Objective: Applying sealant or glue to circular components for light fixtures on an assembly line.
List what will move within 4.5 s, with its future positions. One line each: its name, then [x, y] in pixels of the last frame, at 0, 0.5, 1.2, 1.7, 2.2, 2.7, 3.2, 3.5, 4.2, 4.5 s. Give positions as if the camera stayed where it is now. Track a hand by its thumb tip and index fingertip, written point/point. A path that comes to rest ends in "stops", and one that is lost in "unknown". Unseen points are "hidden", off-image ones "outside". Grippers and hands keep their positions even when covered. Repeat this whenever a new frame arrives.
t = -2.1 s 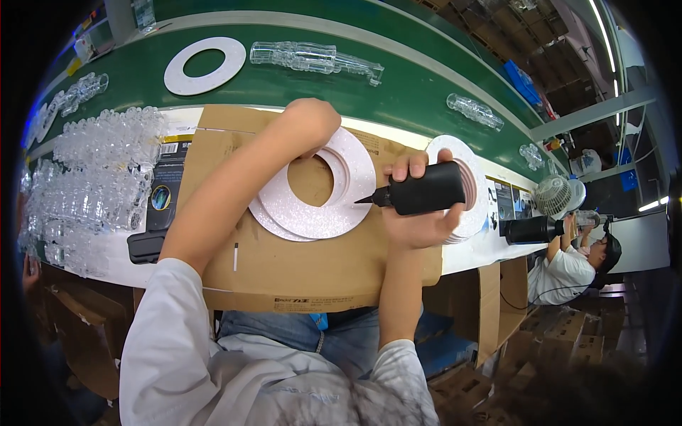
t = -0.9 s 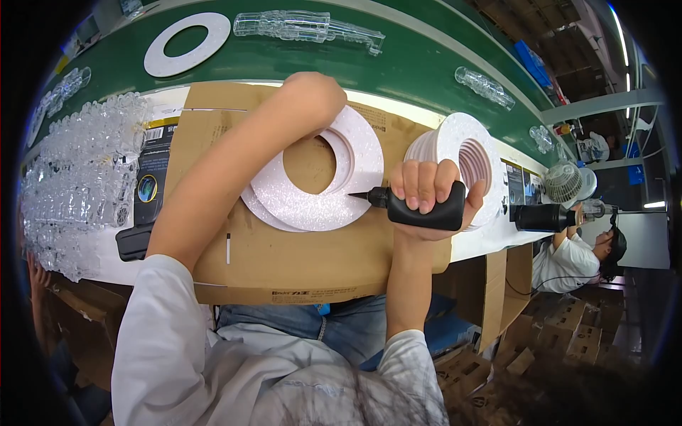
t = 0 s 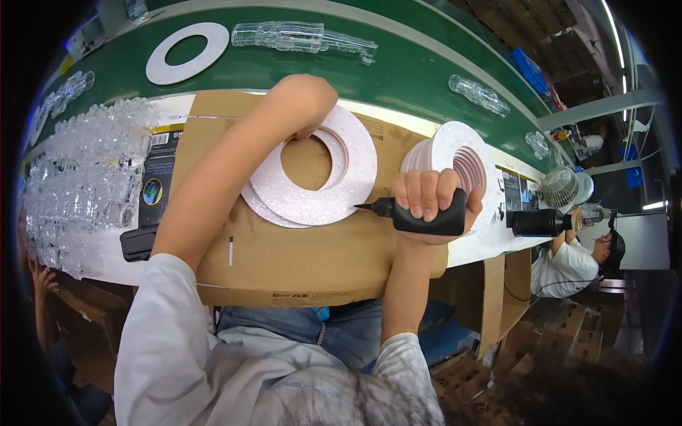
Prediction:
black glue bottle: [425, 212] [421, 212] [415, 215] [397, 221] [402, 218] [390, 222] [405, 216] [427, 217] [418, 214] [414, 212]
white glittery flat ring: [312, 163] [312, 163] [314, 164] [314, 164] [318, 166] [322, 174] [322, 173] [318, 185] [318, 191] [315, 191]
left hand: [288, 131]/[299, 119] [287, 136]/[302, 114] [291, 133]/[304, 121] [291, 136]/[304, 124] [297, 136]/[312, 120] [313, 143]/[327, 125] [297, 147]/[307, 132] [308, 154]/[324, 136] [311, 158]/[326, 145] [311, 159]/[326, 145]
right hand: [483, 188]/[449, 209] [471, 189]/[442, 208] [467, 190]/[439, 214] [451, 196]/[419, 218] [458, 197]/[425, 217] [452, 204]/[413, 219] [463, 211]/[427, 218] [479, 226]/[447, 220] [467, 218]/[434, 214] [464, 214]/[430, 212]

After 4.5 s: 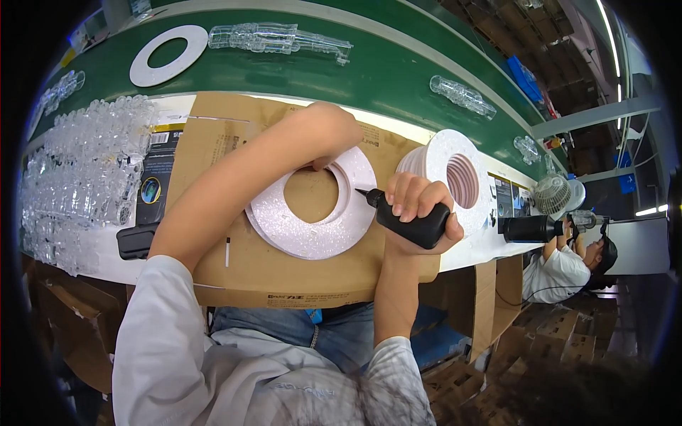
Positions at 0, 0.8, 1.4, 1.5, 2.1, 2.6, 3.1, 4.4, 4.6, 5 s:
black glue bottle: [409, 217] [412, 218] [426, 220] [420, 219] [418, 212] [420, 220] [420, 219] [427, 217] [443, 220] [417, 212]
white glittery flat ring: [312, 195] [313, 204] [309, 198] [307, 198] [307, 197] [308, 197] [311, 196] [369, 67] [394, 75] [362, 74]
left hand: [309, 164]/[324, 151] [316, 168]/[335, 162] [311, 167]/[330, 156] [312, 168]/[332, 155] [312, 169]/[333, 156] [311, 170]/[333, 155] [311, 170]/[335, 153] [365, 54]/[363, 43] [378, 91]/[368, 77] [306, 172]/[313, 142]
right hand: [457, 220]/[424, 218] [460, 219]/[428, 218] [472, 226]/[441, 222] [468, 223]/[437, 219] [465, 216]/[436, 212] [469, 221]/[438, 220] [467, 218]/[435, 216] [477, 202]/[454, 214] [486, 207]/[466, 218] [466, 189]/[443, 206]

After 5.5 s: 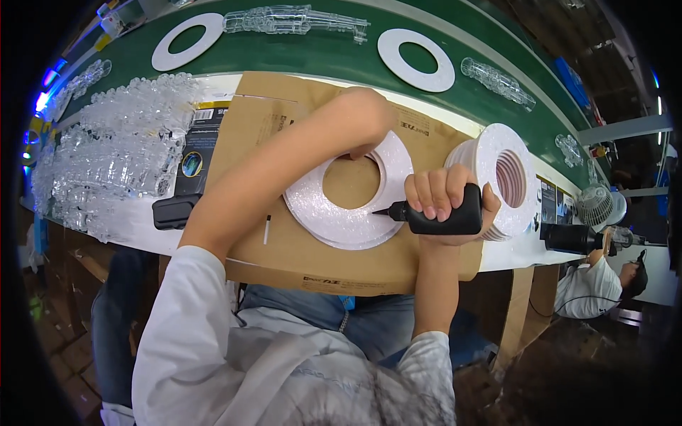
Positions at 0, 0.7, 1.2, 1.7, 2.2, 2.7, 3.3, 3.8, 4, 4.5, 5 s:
black glue bottle: [439, 211] [447, 210] [455, 210] [463, 207] [456, 207] [457, 206] [465, 215] [465, 206] [468, 216] [462, 211] [463, 212]
white glittery flat ring: [351, 182] [352, 184] [353, 184] [352, 184] [353, 183] [352, 184] [351, 184] [351, 184] [352, 179] [354, 176] [362, 170]
left hand: [348, 151]/[363, 135] [351, 150]/[364, 135] [351, 149]/[365, 134] [350, 150]/[364, 134] [351, 149]/[365, 132] [350, 150]/[365, 133] [351, 148]/[363, 135] [350, 149]/[366, 131] [350, 146]/[365, 131] [346, 145]/[365, 120] [350, 139]/[364, 119]
right hand: [494, 187]/[461, 206] [501, 193]/[470, 206] [506, 205]/[474, 208] [513, 203]/[483, 206] [504, 210]/[474, 207] [510, 208]/[476, 205] [513, 217]/[481, 212] [512, 207]/[480, 204] [517, 213]/[485, 212] [508, 208]/[476, 207] [513, 206]/[480, 208]

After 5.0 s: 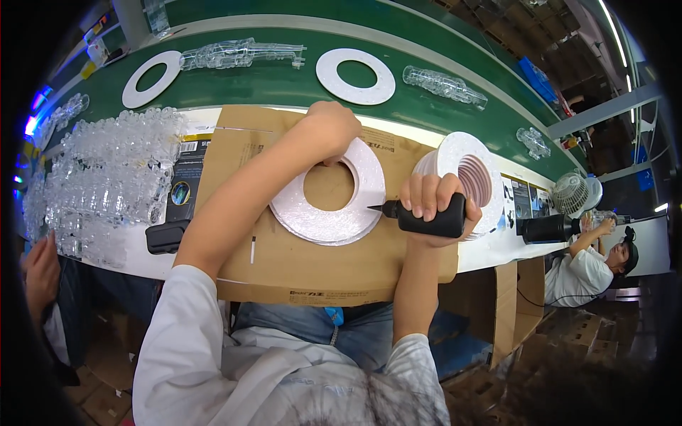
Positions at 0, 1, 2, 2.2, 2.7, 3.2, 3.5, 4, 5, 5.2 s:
black glue bottle: [427, 214] [408, 217] [415, 217] [430, 216] [426, 215] [428, 215] [417, 218] [410, 220] [410, 218] [408, 222]
white glittery flat ring: [328, 185] [334, 182] [331, 178] [331, 177] [332, 178] [331, 177] [337, 181] [343, 182] stops
left hand: [321, 162]/[332, 142] [321, 159]/[329, 140] [314, 153]/[324, 136] [314, 151]/[324, 134] [313, 152]/[323, 134] [324, 156]/[337, 125] [326, 148]/[331, 133] [332, 157]/[329, 136] stops
right hand: [474, 201]/[444, 208] [453, 207]/[421, 214] [457, 199]/[428, 213] [476, 199]/[446, 211] [469, 197]/[440, 209] [472, 199]/[443, 211] [467, 205]/[436, 217] [455, 205]/[424, 216] stops

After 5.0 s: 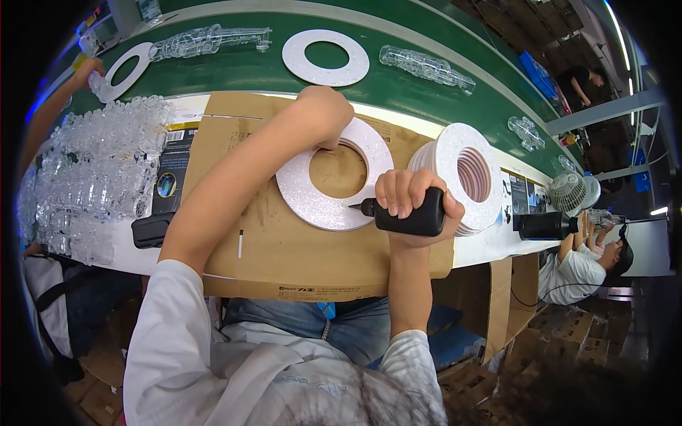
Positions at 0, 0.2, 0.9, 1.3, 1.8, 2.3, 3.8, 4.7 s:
black glue bottle: [406, 212] [403, 217] [398, 220] [401, 219] [391, 226] [392, 223] [406, 213] [421, 201]
white glittery flat ring: [337, 171] [337, 171] [337, 172] [337, 171] [346, 173] [347, 172] [346, 174] [231, 122]
left hand: [323, 146]/[321, 126] [323, 146]/[322, 127] [322, 147]/[322, 129] [323, 145]/[322, 127] [322, 146]/[327, 135] [323, 148]/[329, 134] [325, 149]/[331, 134] [236, 75]/[241, 74]
right hand: [454, 198]/[422, 208] [455, 195]/[425, 212] [444, 195]/[414, 216] [446, 194]/[416, 215] [447, 207]/[411, 223] [444, 202]/[410, 218] [459, 195]/[427, 208] [471, 183]/[444, 196]

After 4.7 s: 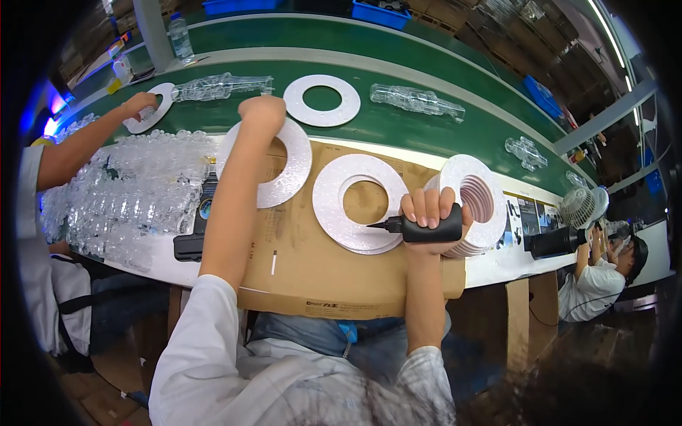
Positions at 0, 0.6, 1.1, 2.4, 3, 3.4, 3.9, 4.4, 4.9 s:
black glue bottle: [428, 224] [415, 227] [416, 225] [415, 227] [424, 179] [405, 187] [398, 199] stops
left hand: [267, 119]/[271, 117] [350, 175]/[349, 161] [352, 181]/[351, 165] [353, 161]/[355, 158] [435, 196]/[418, 170] [410, 195]/[404, 175] [429, 196]/[413, 184] [419, 190]/[402, 184] [416, 189]/[400, 184]
right hand: [471, 205]/[448, 218] [453, 207]/[426, 219] [451, 207]/[426, 218] [451, 207]/[425, 220] [420, 196]/[438, 164] [371, 205]/[379, 183] [372, 208]/[379, 197] stops

